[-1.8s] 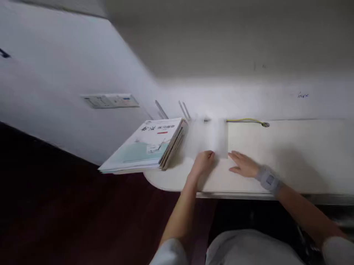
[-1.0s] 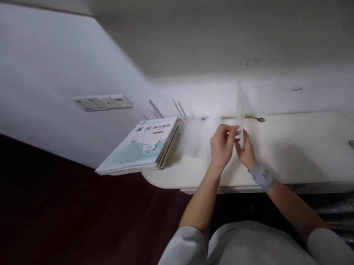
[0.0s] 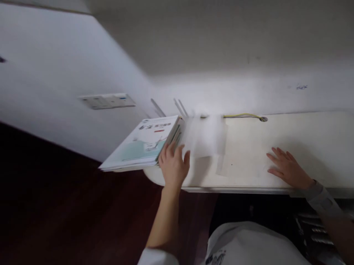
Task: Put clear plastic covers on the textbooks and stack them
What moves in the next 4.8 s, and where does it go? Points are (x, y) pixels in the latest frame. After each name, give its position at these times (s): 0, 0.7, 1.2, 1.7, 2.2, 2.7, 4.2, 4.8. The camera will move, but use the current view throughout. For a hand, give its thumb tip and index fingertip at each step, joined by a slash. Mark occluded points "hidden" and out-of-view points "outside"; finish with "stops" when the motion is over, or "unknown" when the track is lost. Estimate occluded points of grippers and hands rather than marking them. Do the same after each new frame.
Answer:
white and teal calligraphy textbook: (144, 142) (137, 142) (124, 112) (249, 122) (236, 149) (247, 150) (252, 154) (254, 150)
clear plastic book cover: (259, 149) (259, 149) (259, 149) (259, 149) (259, 149) (259, 149) (289, 153) (292, 150)
left hand: (188, 151)/(184, 145) (146, 146)/(147, 149) (85, 112)/(81, 123) (219, 132)/(217, 132) (219, 153)/(219, 149) (239, 173)/(235, 150) (285, 176)/(293, 170) (293, 182)/(299, 175)
right hand: (269, 169)/(266, 155) (252, 176)/(250, 162) (251, 176)/(250, 163) (270, 140)/(265, 132) (258, 154)/(259, 143) (261, 165)/(262, 154) (297, 159)/(292, 153) (297, 161)/(293, 154)

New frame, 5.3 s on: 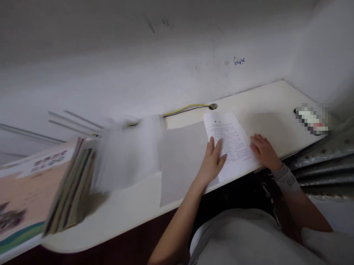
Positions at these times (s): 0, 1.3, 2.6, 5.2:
white and teal calligraphy textbook: (206, 149) (216, 150) (214, 144) (221, 147)
clear plastic book cover: (243, 140) (248, 140) (251, 138) (257, 133)
left hand: (223, 156)/(219, 140) (215, 113)/(213, 116) (229, 174)/(232, 157) (191, 174)/(189, 166)
right hand: (252, 145)/(251, 138) (255, 145)/(256, 135) (265, 142)/(260, 133) (233, 166)/(232, 145)

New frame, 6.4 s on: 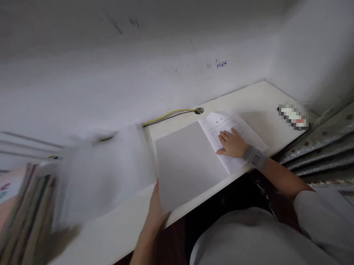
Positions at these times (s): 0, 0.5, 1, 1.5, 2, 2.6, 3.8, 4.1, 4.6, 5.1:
white and teal calligraphy textbook: (210, 151) (211, 154) (210, 153) (209, 154) (211, 153) (211, 154) (235, 140) (235, 141) (235, 140) (231, 141)
clear plastic book cover: (248, 132) (248, 135) (243, 130) (243, 130) (244, 131) (248, 136) (235, 142) (235, 142) (235, 142) (205, 149)
left hand: (179, 191)/(175, 181) (164, 179)/(168, 176) (168, 180)/(167, 174) (170, 183)/(167, 175) (172, 183)/(165, 173) (167, 179)/(165, 174) (221, 157)/(213, 148) (223, 158)/(212, 148) (227, 158)/(212, 147) (214, 163)/(209, 148)
right hand: (216, 153)/(218, 137) (212, 146)/(218, 137) (212, 133)/(213, 124) (211, 130)/(215, 120) (212, 129)/(217, 121) (225, 159)/(222, 146) (254, 130)/(253, 130) (253, 132)/(251, 134) (251, 130)/(249, 133) (216, 161)/(210, 145)

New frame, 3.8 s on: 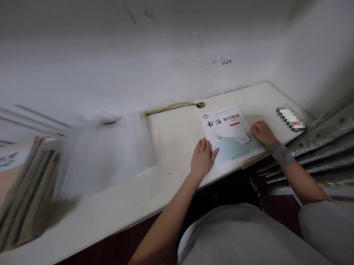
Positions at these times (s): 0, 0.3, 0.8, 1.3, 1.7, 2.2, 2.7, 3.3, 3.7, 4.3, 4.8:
white and teal calligraphy textbook: (232, 136) (232, 136) (232, 136) (227, 135) (221, 136) (220, 139) (218, 138) (220, 136) (224, 128) (222, 137) (220, 139)
clear plastic book cover: (232, 138) (232, 138) (232, 137) (202, 140) (176, 149) (173, 150) (183, 148) (183, 148) (183, 148) (176, 148) (169, 149)
left hand: (217, 150)/(210, 142) (219, 151)/(209, 142) (222, 152)/(209, 141) (210, 156)/(206, 140) (186, 163)/(182, 154) (192, 165)/(187, 157) (200, 165)/(207, 169) (216, 152)/(215, 158) (234, 135)/(238, 145) (189, 165)/(182, 156) (183, 164)/(185, 158)
right hand: (252, 128)/(251, 129) (250, 130)/(249, 132) (248, 127)/(246, 130) (212, 152)/(207, 138) (198, 165)/(195, 153) (210, 182)/(201, 162) (221, 173)/(216, 170) (225, 164)/(222, 152) (223, 164)/(225, 134) (209, 168)/(203, 157) (201, 178)/(194, 167)

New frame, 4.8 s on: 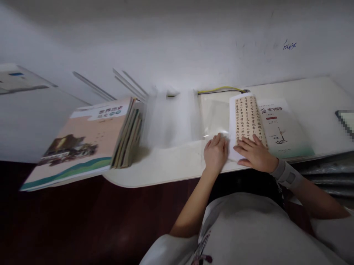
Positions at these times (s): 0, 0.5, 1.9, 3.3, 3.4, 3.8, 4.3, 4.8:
white and teal calligraphy textbook: (265, 129) (262, 131) (263, 135) (264, 133) (264, 133) (264, 132) (263, 132) (258, 132)
clear plastic book cover: (217, 127) (217, 126) (214, 128) (215, 128) (214, 132) (213, 130) stops
left hand: (225, 143)/(226, 139) (227, 144)/(227, 140) (229, 145)/(227, 140) (226, 148)/(224, 137) (226, 152)/(222, 141) (223, 155)/(225, 149) (223, 156)/(224, 148) (226, 154)/(218, 139)
right hand: (239, 160)/(234, 149) (236, 108)/(241, 93) (239, 135)/(235, 123) (240, 160)/(233, 154) (240, 160)/(233, 153) (239, 158)/(234, 151) (234, 158)/(230, 150) (249, 119)/(252, 105)

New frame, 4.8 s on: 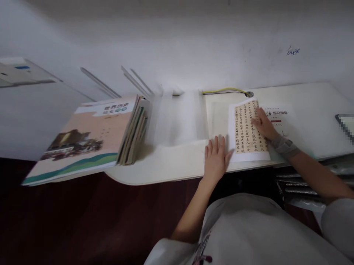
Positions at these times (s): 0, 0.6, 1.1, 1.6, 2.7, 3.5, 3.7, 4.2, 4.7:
white and teal calligraphy textbook: (261, 132) (259, 132) (266, 136) (263, 137) (261, 139) (259, 141) (258, 141) (261, 140) (290, 133)
clear plastic book cover: (221, 127) (216, 138) (216, 138) (216, 138) (244, 133) (258, 135) (261, 135) (272, 138) (334, 129)
left hand: (230, 152)/(223, 137) (247, 163)/(252, 154) (259, 170)/(262, 160) (253, 171)/(256, 162) (250, 173)/(254, 167) (257, 173)/(262, 164) (257, 173)/(261, 166) (243, 172)/(250, 176) (287, 148)/(283, 129)
right hand: (253, 119)/(255, 106) (250, 130)/(248, 116) (257, 120)/(257, 110) (247, 107)/(248, 106) (238, 112)/(236, 107) (235, 112)/(234, 104) (233, 115)/(233, 105) (237, 108)/(233, 101) unknown

